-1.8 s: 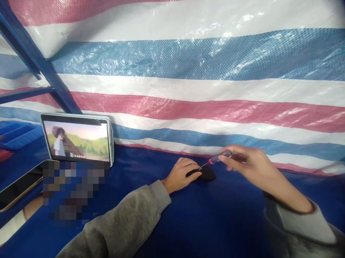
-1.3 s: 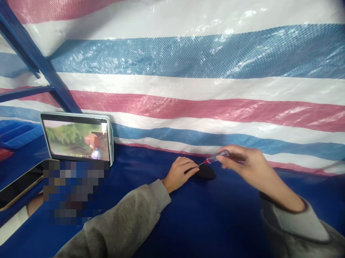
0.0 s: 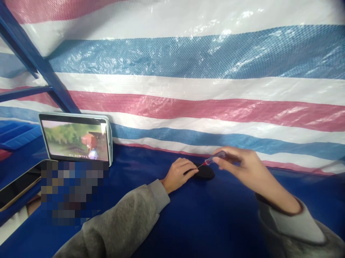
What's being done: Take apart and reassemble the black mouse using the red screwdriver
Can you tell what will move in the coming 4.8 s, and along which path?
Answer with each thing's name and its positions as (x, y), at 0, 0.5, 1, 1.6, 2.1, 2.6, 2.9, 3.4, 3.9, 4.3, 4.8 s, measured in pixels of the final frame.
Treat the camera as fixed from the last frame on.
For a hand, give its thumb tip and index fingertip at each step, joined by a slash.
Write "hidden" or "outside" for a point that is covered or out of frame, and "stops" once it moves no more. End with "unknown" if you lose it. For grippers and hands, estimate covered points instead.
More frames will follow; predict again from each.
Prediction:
black computer mouse: (203, 172) (203, 170) (203, 170) (203, 171) (204, 171) (205, 172) (207, 174) (208, 175) (209, 174) (209, 175) (208, 172)
small red screwdriver: (210, 161) (224, 155) (222, 156) (222, 157) (221, 158) (223, 163) (225, 165) (227, 166) (226, 167) (227, 169) (226, 163)
left hand: (199, 171)/(199, 170) (202, 179)/(205, 169) (202, 179)/(206, 169) (202, 179)/(206, 170) stops
right hand: (213, 158)/(213, 160) (228, 149)/(230, 152) (222, 152)/(226, 157) (223, 152)/(228, 157) (221, 153)/(227, 159) (225, 157)/(221, 157) (223, 155)/(225, 162) (231, 159)/(226, 160) (227, 160)/(224, 162) (224, 156)/(227, 163) (223, 154)/(226, 158)

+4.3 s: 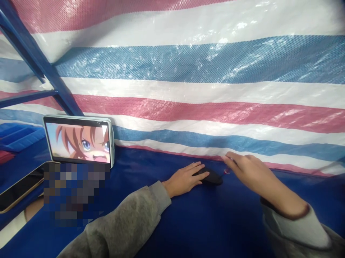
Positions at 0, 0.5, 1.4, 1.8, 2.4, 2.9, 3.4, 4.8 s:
small red screwdriver: (227, 170) (226, 164) stops
right hand: (224, 157)/(227, 164) (223, 155)/(226, 159) (225, 155)/(226, 159) (223, 154)/(224, 157) (226, 155)/(224, 160) (227, 155)/(223, 156) (224, 155)/(226, 161) (225, 155)/(223, 157)

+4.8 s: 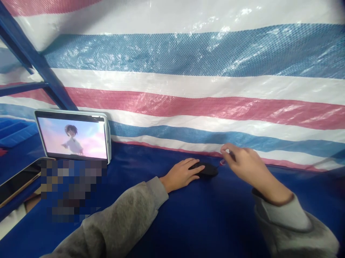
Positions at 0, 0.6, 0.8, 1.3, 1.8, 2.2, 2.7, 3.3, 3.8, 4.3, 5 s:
right hand: (222, 151)/(221, 153) (224, 152)/(221, 154) (221, 151)/(222, 154) (225, 154)/(220, 150) (222, 154)/(220, 153) (217, 152)/(218, 153) (221, 151)/(220, 150) (222, 150)/(219, 147) (225, 153)/(218, 147) (221, 151)/(216, 146) (220, 152)/(219, 154)

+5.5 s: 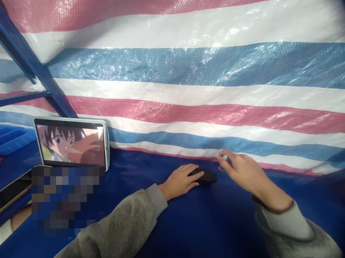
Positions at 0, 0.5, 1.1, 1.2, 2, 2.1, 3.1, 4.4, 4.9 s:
black computer mouse: (204, 176) (204, 175) (204, 175) (204, 176) (204, 175) (204, 175) (204, 176) (204, 174) (199, 170)
small red screwdriver: (222, 166) (222, 166) (220, 165) (220, 165) (220, 166) (220, 166) (221, 167) (227, 167) (215, 207)
left hand: (199, 184)/(204, 174) (199, 185)/(205, 174) (199, 184)/(204, 173) (199, 184)/(204, 173) (199, 184)/(204, 173) (199, 184)/(204, 173) (199, 185)/(204, 173) (199, 185)/(204, 172) (194, 172)/(198, 164)
right hand: (221, 158)/(218, 159) (220, 156)/(219, 157) (222, 157)/(216, 155) (222, 156)/(216, 154) (218, 157)/(220, 160) (219, 157)/(220, 161) (221, 157)/(218, 158) (223, 150)/(223, 143) (213, 171)/(211, 172)

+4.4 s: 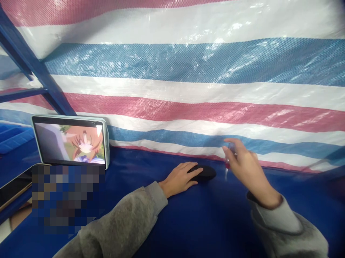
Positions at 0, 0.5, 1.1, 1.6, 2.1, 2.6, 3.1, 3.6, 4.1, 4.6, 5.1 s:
black computer mouse: (203, 172) (198, 168) (196, 170) (199, 174) stops
small red screwdriver: (227, 165) (216, 205) stops
left hand: (198, 182)/(204, 170) (194, 170)/(197, 162) (189, 164)/(195, 161) (192, 170)/(199, 165) (193, 170)/(196, 169) (192, 171)/(194, 170) (191, 171)/(195, 171) (191, 171)/(195, 172) (191, 171)/(194, 173) (191, 171)/(194, 171) (192, 171)/(195, 170)
right hand: (223, 149)/(223, 141) (213, 169)/(211, 170) (204, 173)/(205, 164) (199, 177)/(199, 167) (199, 177)/(200, 167) stops

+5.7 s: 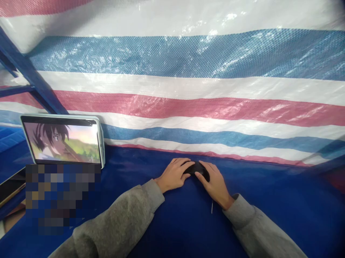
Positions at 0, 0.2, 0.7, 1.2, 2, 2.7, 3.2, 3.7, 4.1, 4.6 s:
small red screwdriver: (213, 201) (213, 201) (213, 201) (214, 194) (210, 148) (207, 153) (207, 153) (207, 153) (208, 157) (211, 159)
left hand: (190, 174)/(196, 163) (191, 170)/(194, 162) (196, 178)/(199, 166) (194, 175)/(198, 165) (193, 174)/(197, 165) (193, 174)/(197, 165) (193, 174)/(197, 165) (193, 174)/(197, 165) (194, 176)/(198, 166) (193, 177)/(201, 169)
right hand: (197, 172)/(198, 162) (198, 172)/(199, 161) (202, 168)/(199, 164) (207, 174)/(208, 171) (211, 141)/(213, 135) (207, 148)/(207, 142) (208, 148)/(209, 142) (208, 148)/(209, 142) (209, 150)/(209, 151) (211, 151)/(204, 149)

